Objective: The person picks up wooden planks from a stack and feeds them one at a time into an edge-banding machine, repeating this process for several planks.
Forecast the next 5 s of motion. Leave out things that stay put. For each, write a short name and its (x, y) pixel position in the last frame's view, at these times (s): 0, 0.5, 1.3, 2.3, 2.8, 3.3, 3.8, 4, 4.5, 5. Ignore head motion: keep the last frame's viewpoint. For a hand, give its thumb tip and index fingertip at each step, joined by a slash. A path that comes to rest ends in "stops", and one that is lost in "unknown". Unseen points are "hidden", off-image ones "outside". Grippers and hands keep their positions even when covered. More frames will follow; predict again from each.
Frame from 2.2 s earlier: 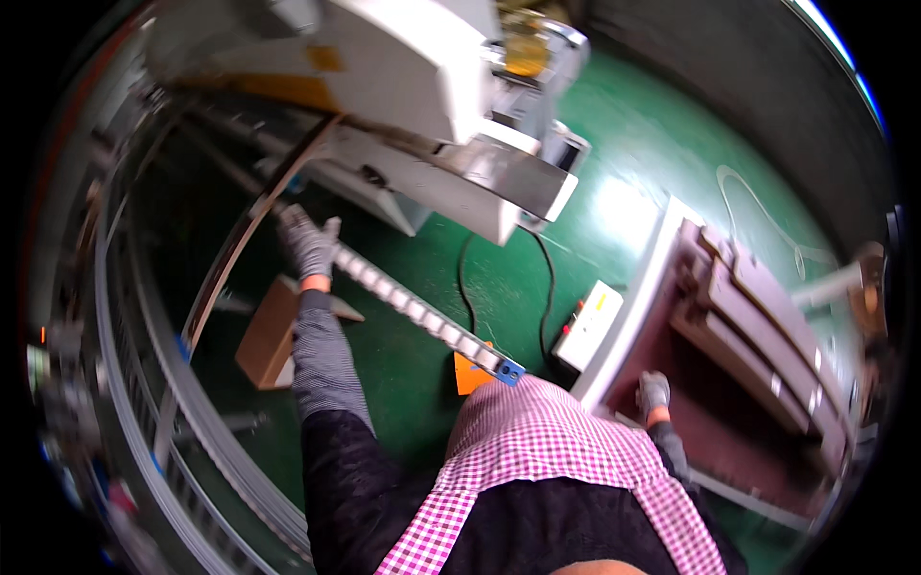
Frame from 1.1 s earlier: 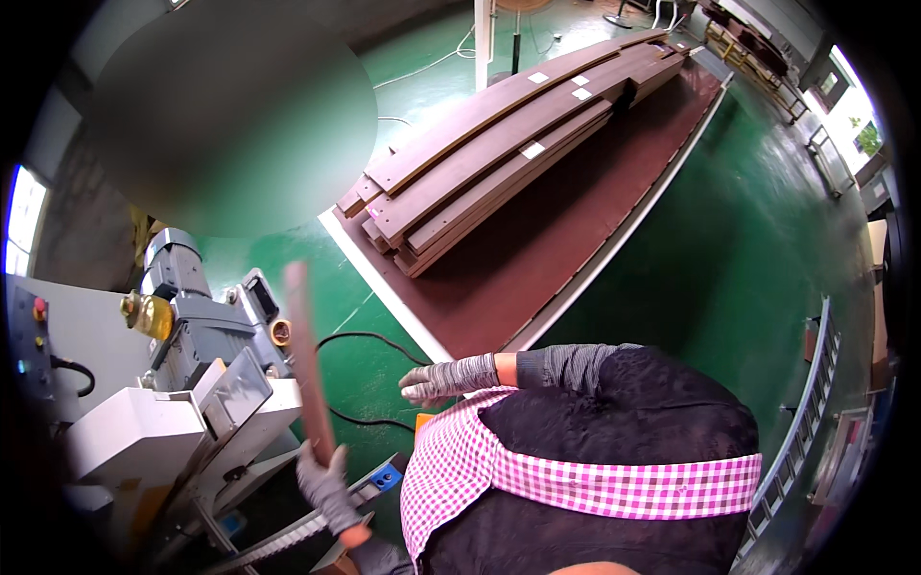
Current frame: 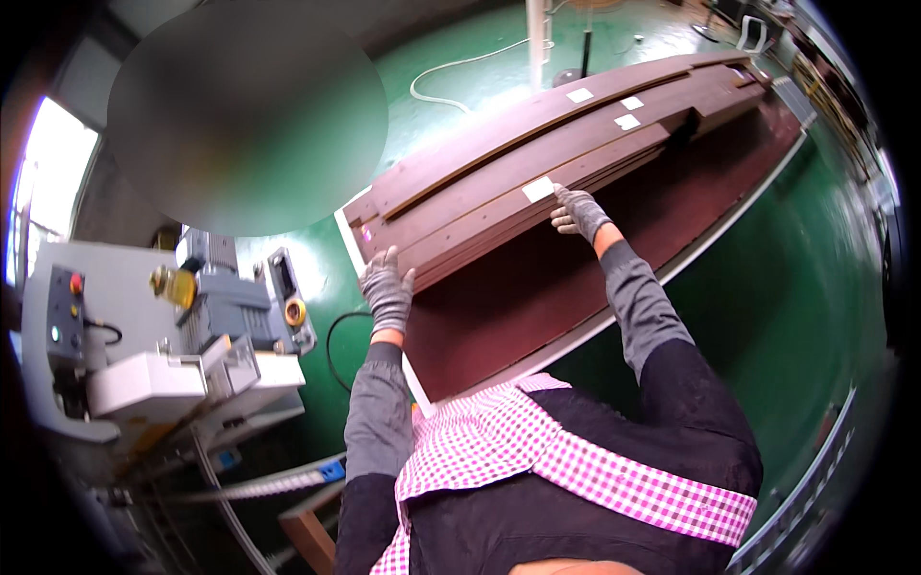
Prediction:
long brown plank with white label: hidden hidden (175, 551) (175, 551) (175, 551) (195, 522) (253, 545) (246, 517) (435, 303) (529, 195)
left hand: (411, 274)/(392, 251) (397, 285)/(367, 277) (374, 382)/(360, 367) (254, 496)/(237, 508) (230, 491)/(213, 502) (247, 508)/(227, 505) (322, 539)/(307, 542) (326, 510)/(304, 510) (360, 394)/(331, 360) (395, 298)/(375, 264)
right hand: (555, 185)/(556, 200) (573, 174)/(569, 178) (532, 231)/(528, 237) (478, 299)/(484, 298) (480, 309)/(481, 308) (488, 308)/(485, 306) (430, 362)/(431, 359) (361, 428)/(357, 413) (477, 255)/(470, 261) (553, 173)/(551, 190)

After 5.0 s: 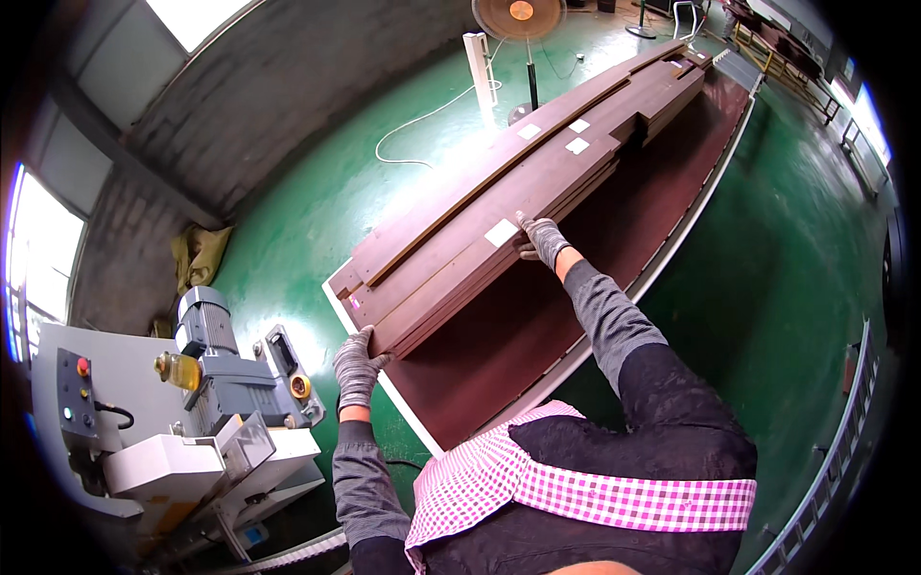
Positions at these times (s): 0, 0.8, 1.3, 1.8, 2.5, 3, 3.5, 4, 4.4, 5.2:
long brown plank with white label: hidden hidden hidden outside outside outside outside outside (439, 551) (652, 228)
left hand: (391, 358)/(367, 329) (401, 333)/(378, 311) (353, 464)/(315, 464) (314, 562)/outside (285, 566)/outside (278, 571)/outside outside outside outside/(430, 567) (564, 347)/(545, 300)
right hand: (517, 212)/(519, 229) (521, 203)/(531, 223) (539, 296)/(537, 312) (448, 396)/(456, 398) (456, 382)/(462, 385) (453, 379)/(461, 382) (464, 378)/(469, 379) (449, 407)/(454, 405) (472, 438)/(455, 416) (628, 234)/(610, 249)

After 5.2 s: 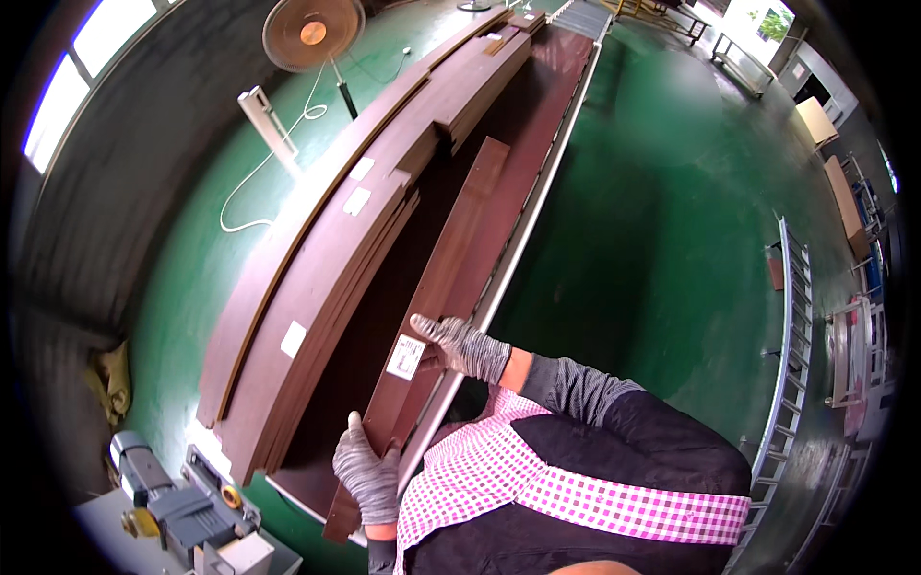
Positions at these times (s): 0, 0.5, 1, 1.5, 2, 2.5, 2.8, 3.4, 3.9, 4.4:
long brown plank with white label: (412, 342) (476, 91) (488, 63) (488, 66) (481, 72) stops
left hand: (393, 446)/(350, 415) (415, 252)/(385, 217) (449, 148)/(424, 132) (451, 139)/(431, 122) (449, 180)/(420, 156) (412, 506)/(388, 523) (395, 572)/outside (468, 563)/(472, 559) outside outside
right hand: (416, 316)/(405, 333) (480, 101)/(475, 110) (488, 79)/(495, 83) (489, 75)/(491, 79) (507, 166)/(503, 163) (420, 398)/(406, 393) (383, 464)/(368, 462) (366, 502)/(340, 492) stops

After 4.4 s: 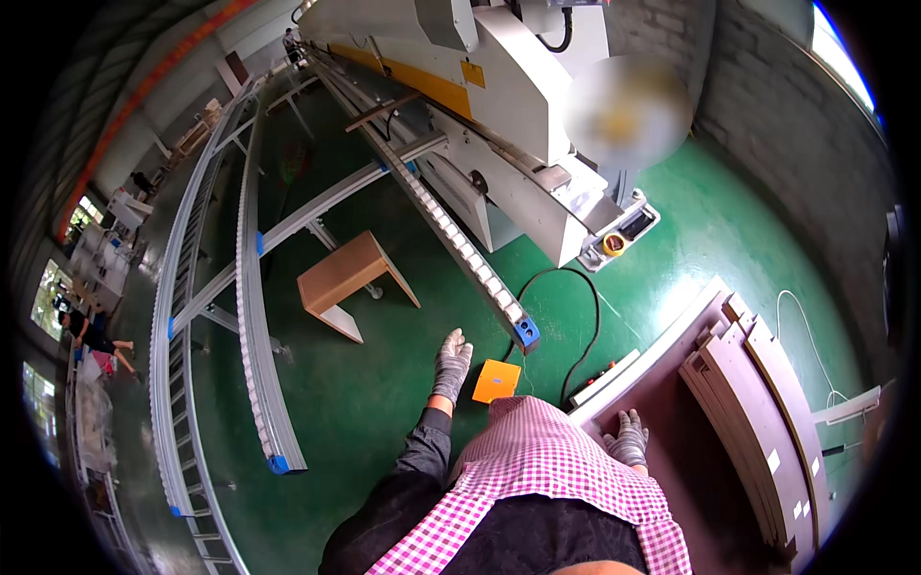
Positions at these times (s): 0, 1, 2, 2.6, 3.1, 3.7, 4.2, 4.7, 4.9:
short brown plank with white label: (381, 111) (381, 111) (452, 174) (573, 251) (693, 466) stops
left hand: (469, 346)/(460, 330) (414, 285)/(404, 281) (409, 201)/(407, 186) (469, 274)/(476, 270) (641, 402)/(641, 394) (599, 401)/(601, 392) (567, 393)/(565, 383) (491, 310)/(495, 301) (481, 292)/(484, 287)
right hand: (606, 439)/(624, 413) (607, 429)/(622, 414) (599, 422)/(609, 419) (621, 395)/(632, 386) (675, 467)/(665, 464) (664, 465)/(677, 461) (666, 447)/(685, 436) (654, 436)/(678, 430) (649, 428)/(671, 426)

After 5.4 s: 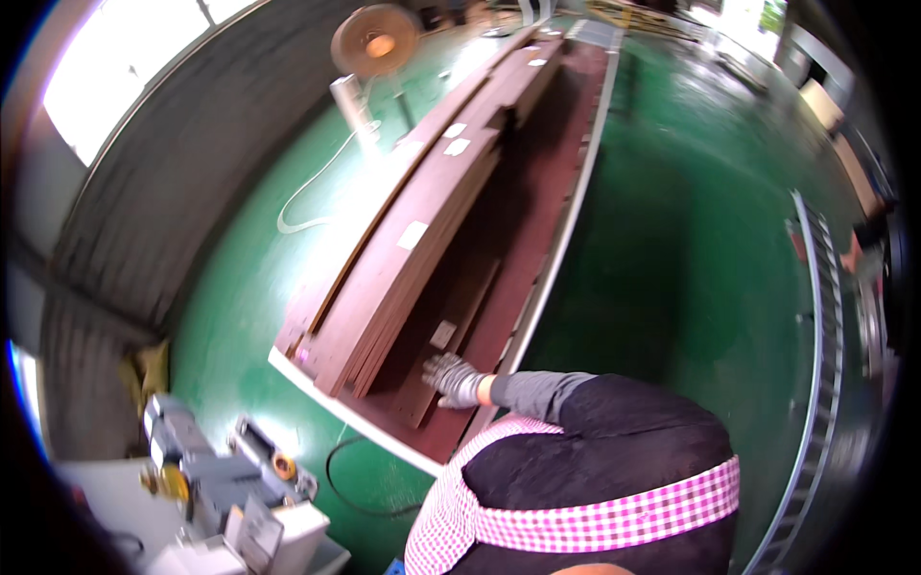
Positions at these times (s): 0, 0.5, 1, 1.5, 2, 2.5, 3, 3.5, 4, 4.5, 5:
short brown plank with white label: hidden hidden hidden hidden hidden hidden outside outside (376, 452) (443, 341) (445, 338)
left hand: (353, 559)/(343, 567) (314, 484)/(298, 489) (309, 494)/(293, 499) outside outside outside outside outside (415, 564)/(399, 554) (413, 426)/(403, 431) (419, 417)/(399, 418)
right hand: (444, 403)/(426, 374) (443, 403)/(420, 375) (445, 404)/(422, 376) (445, 396)/(434, 375) (445, 385)/(424, 357) (443, 386)/(423, 352) (438, 386)/(425, 345) (435, 386)/(427, 353) (416, 388)/(407, 406) (470, 312)/(482, 320) (482, 257)/(492, 245)

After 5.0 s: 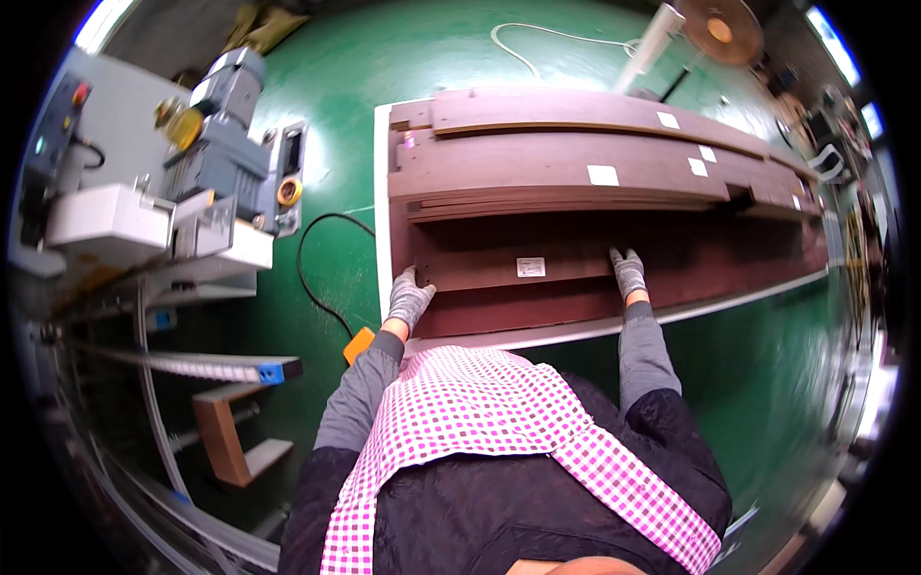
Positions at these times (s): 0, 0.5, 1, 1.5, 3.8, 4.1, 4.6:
short brown plank with white label: (524, 266) (508, 278) (511, 270) (523, 270) stops
short brown plank with white label: hidden hidden (92, 353) (92, 353) (178, 302) (192, 298) (270, 250)
left hand: (431, 285)/(417, 267) (421, 293)/(405, 270) (431, 283)/(416, 272) (387, 301)/(376, 276) (206, 314)/(212, 304) (231, 312)/(236, 299) (277, 320)/(284, 306)
right hand: (612, 248)/(625, 249) (590, 271)/(620, 241) (574, 285)/(564, 235) (527, 286)/(528, 228) (526, 318)/(525, 300) (518, 310)/(522, 294) (431, 305)/(403, 258)

